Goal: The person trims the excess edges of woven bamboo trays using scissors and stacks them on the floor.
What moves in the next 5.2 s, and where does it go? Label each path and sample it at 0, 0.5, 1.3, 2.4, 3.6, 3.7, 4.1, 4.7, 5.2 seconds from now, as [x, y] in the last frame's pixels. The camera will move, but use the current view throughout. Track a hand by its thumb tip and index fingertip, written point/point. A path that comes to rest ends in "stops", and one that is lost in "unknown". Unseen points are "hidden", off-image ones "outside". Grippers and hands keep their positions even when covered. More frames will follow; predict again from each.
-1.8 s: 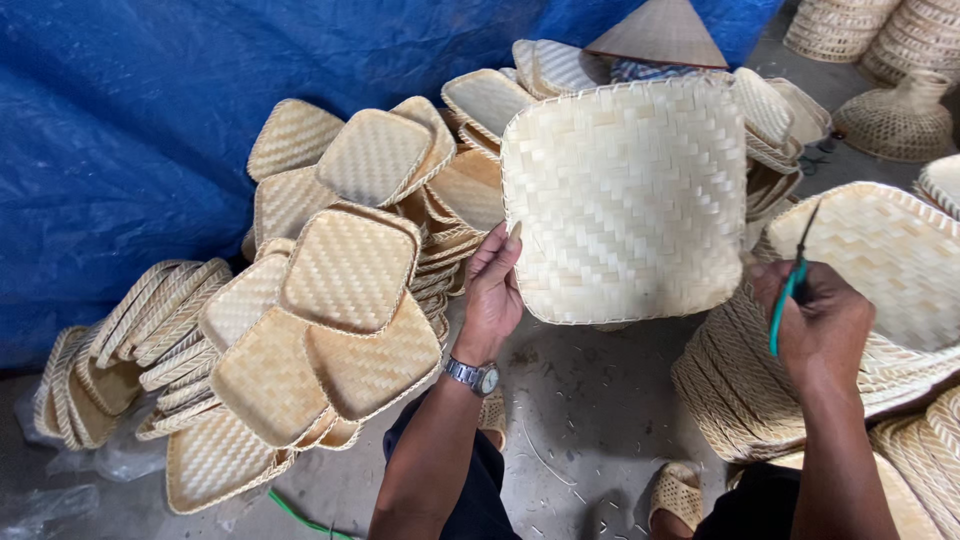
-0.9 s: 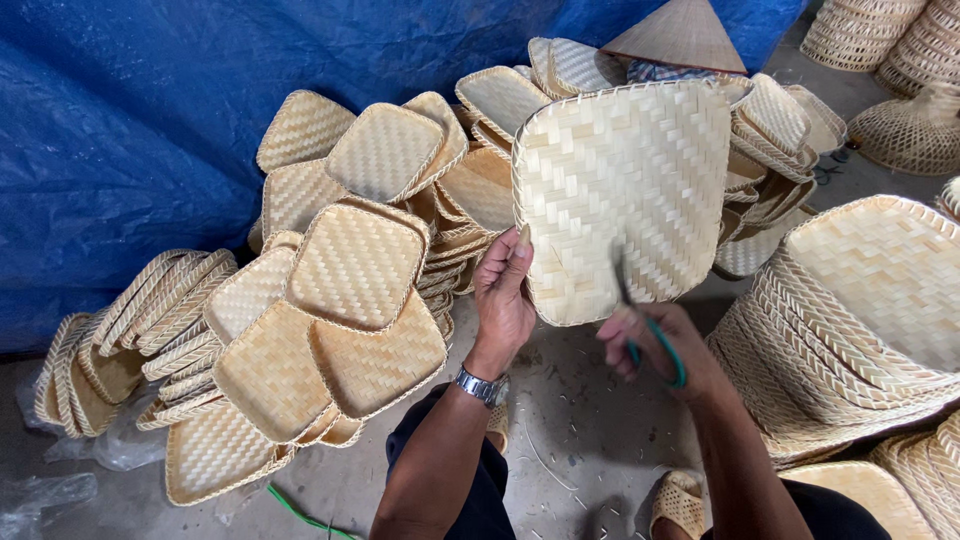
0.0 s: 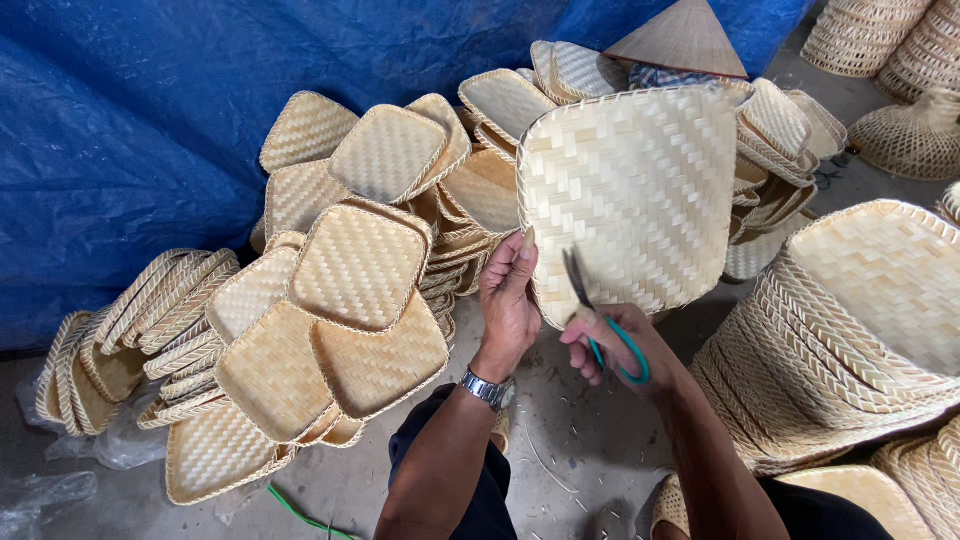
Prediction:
green-handled scissors: [595, 315] [601, 317] [606, 319] [588, 298] [759, 289] [764, 288] [745, 287] [636, 336] [610, 387]
square woven bamboo tray: [627, 202] [578, 185] [559, 181] [567, 216] [617, 230] [618, 225] [588, 190] [580, 212] [566, 192]
left hand: [526, 249]/[533, 230] [499, 241]/[502, 224] [485, 235]/[489, 220] [505, 239]/[512, 228] [524, 249]/[515, 214] [535, 254]/[520, 210] [483, 232]/[495, 208] [511, 241]/[516, 224] [494, 237]/[496, 224]
right hand: [583, 313]/[574, 343] [582, 312]/[566, 341] [589, 312]/[574, 344] [583, 317]/[617, 305] [712, 294]/[715, 286] [720, 289]/[725, 281] [705, 283]/[702, 274] [616, 343]/[653, 353] [573, 398]/[622, 397]

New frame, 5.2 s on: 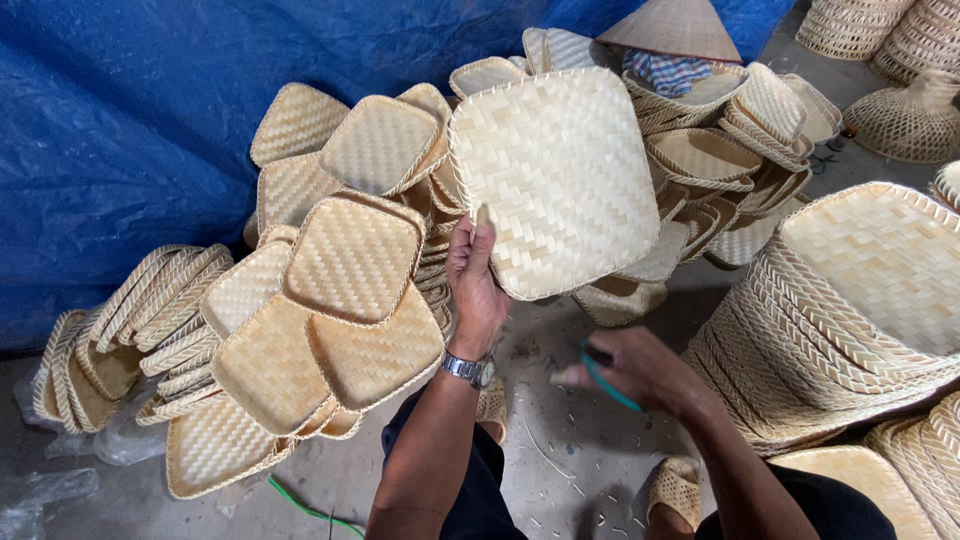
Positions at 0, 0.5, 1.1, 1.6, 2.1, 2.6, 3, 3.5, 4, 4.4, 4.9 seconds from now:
green-handled scissors: [600, 375] [661, 307] [894, 333] outside outside outside outside outside [816, 521] [763, 461] [701, 391]
square woven bamboo tray: [554, 181] [568, 190] [831, 221] outside outside outside [905, 490] [899, 491] [910, 520] stops
left hand: [483, 228]/[485, 215] [516, 234]/[518, 212] [676, 358]/[713, 336] [701, 338]/[728, 306] [582, 332]/[592, 306] [578, 344]/[584, 313] [568, 347]/[580, 317] [570, 348]/[581, 317] [561, 352]/[565, 319] [468, 285]/[454, 262] [344, 316]/[343, 329]
right hand: [564, 386]/[612, 384] [639, 304]/[633, 309] [865, 332]/[871, 332] outside outside outside outside outside [857, 518]/outside [749, 395]/[770, 406] [681, 382]/[696, 376]

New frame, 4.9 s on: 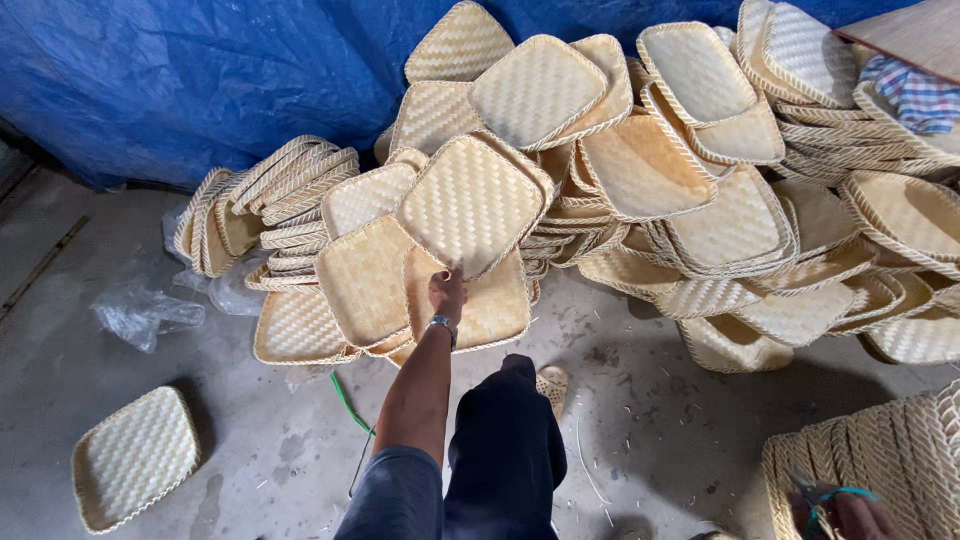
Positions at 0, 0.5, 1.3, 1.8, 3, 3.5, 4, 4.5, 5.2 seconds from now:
green-handled scissors: [822, 501] [815, 499] [945, 449] outside outside outside outside outside outside
square woven bamboo tray: [468, 206] [499, 182] [759, 341] [818, 305] [799, 323] [764, 341] [784, 392] [904, 328] [825, 317]
left hand: [462, 257]/[456, 269] [462, 237]/[464, 248] [717, 233]/[726, 227] [719, 259]/[733, 254] [706, 264]/[722, 255] [714, 270]/[726, 260] [753, 294]/[749, 230] [730, 291]/[757, 281] [678, 233]/[696, 233]
right hand: [800, 480]/[823, 481] [797, 500]/[831, 512] [891, 438]/[880, 427] outside/[946, 428] outside outside [957, 464]/outside outside outside

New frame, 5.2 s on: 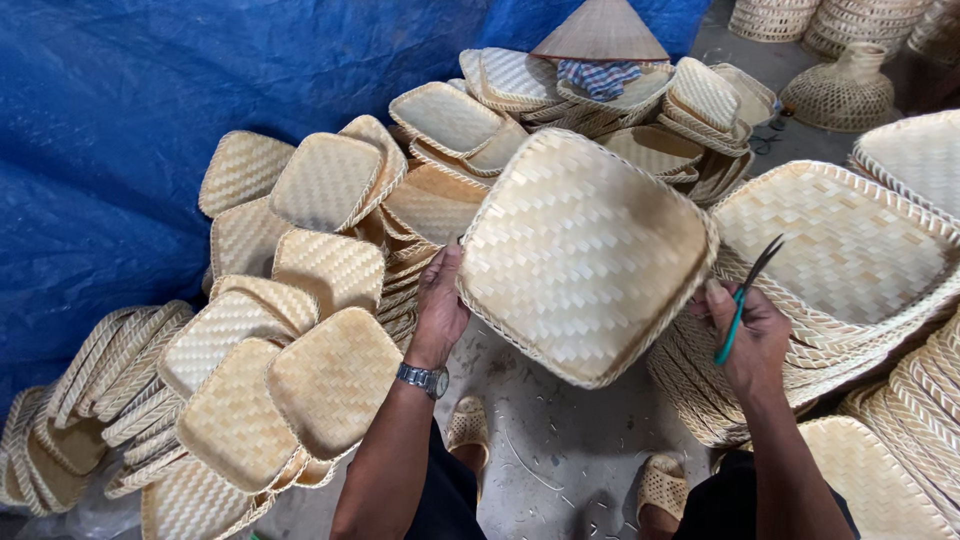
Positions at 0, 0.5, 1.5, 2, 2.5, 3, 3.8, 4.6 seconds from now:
green-handled scissors: [741, 293] [732, 297] [737, 293] [753, 302] [621, 367] [620, 311] [627, 304] [631, 306]
square woven bamboo tray: [585, 256] [582, 275] [582, 290] [628, 322] [595, 310] [580, 317] [585, 330] [592, 333]
left hand: [451, 252]/[466, 244] [439, 253]/[471, 238] [490, 267]/[492, 247] [510, 286]/[496, 258] [527, 282]/[531, 274] [564, 313]/[566, 278] [578, 333]/[577, 300] [577, 335]/[579, 297]
right hand: [716, 291]/[707, 291] [698, 293]/[690, 304] [704, 293]/[711, 290] [713, 296]/[721, 310] [603, 372]/[611, 344] [625, 327]/[637, 301] [631, 313]/[650, 315] [634, 317]/[652, 319]

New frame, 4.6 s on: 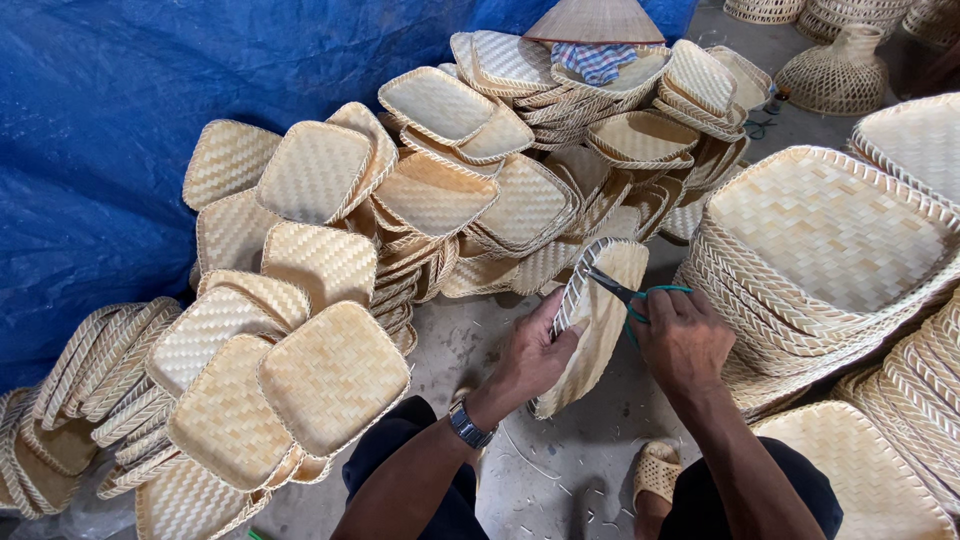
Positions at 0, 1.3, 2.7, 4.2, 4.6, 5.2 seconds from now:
green-handled scissors: [630, 297] [704, 275] [714, 267] [701, 287] [663, 281] [651, 280]
square woven bamboo tray: [591, 326] [539, 207] [556, 189] [560, 176] [488, 169] [425, 142]
left hand: [576, 328]/[578, 289] [430, 230]/[442, 206] [443, 227]/[450, 202] [442, 240]/[466, 221] [401, 232]/[414, 216] [365, 232]/[372, 216]
right hand: [633, 308]/[652, 310] [680, 271]/[659, 274] [672, 271]/[672, 266] [654, 282]/[666, 291] [630, 280]/[623, 274] [624, 283]/[620, 282]

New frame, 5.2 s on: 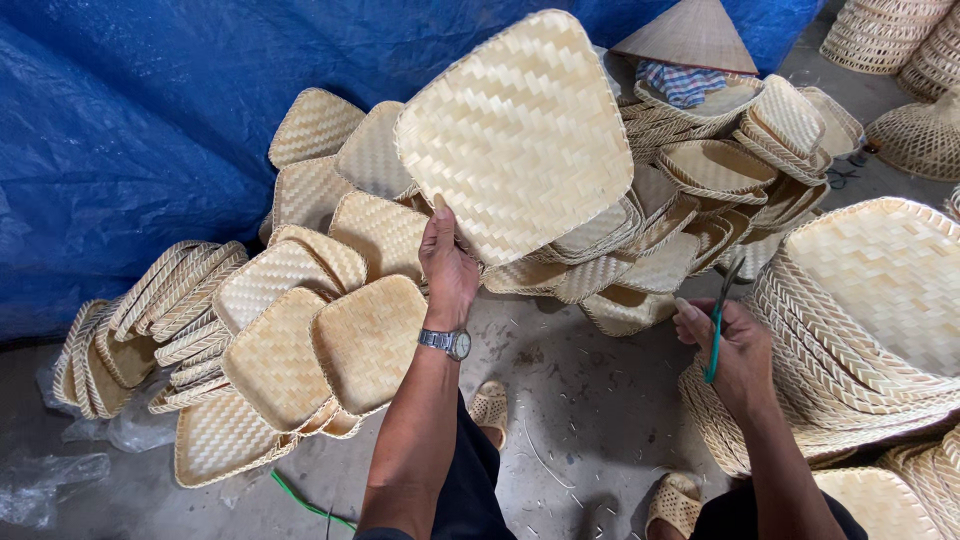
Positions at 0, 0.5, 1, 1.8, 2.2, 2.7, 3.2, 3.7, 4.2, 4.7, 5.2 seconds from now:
green-handled scissors: [717, 312] [686, 303] [773, 278] outside outside outside outside outside [812, 528] [708, 397] [698, 395]
square woven bamboo tray: [514, 138] [561, 159] [627, 221] outside outside outside outside outside [876, 512] hidden hidden
tan woven bamboo tray: [372, 343] [372, 343] [372, 343] [372, 343] [372, 343] [372, 343] [372, 343] [372, 343] [372, 343] [357, 410] [344, 464]
left hand: [440, 214]/[449, 201] [476, 217]/[485, 219] [588, 298]/[593, 279] [612, 296]/[605, 253] [614, 286]/[621, 248] [623, 304]/[640, 279] [620, 320]/[634, 297] [619, 308]/[631, 282] [410, 336]/[394, 319] [363, 397]/[314, 407] [380, 396]/[352, 388]
right hand: [689, 310]/[683, 309] [659, 300]/[665, 299] [735, 264]/[735, 284] outside outside outside outside outside [841, 513]/[856, 518] [695, 403]/[713, 396] [685, 408]/[713, 408]

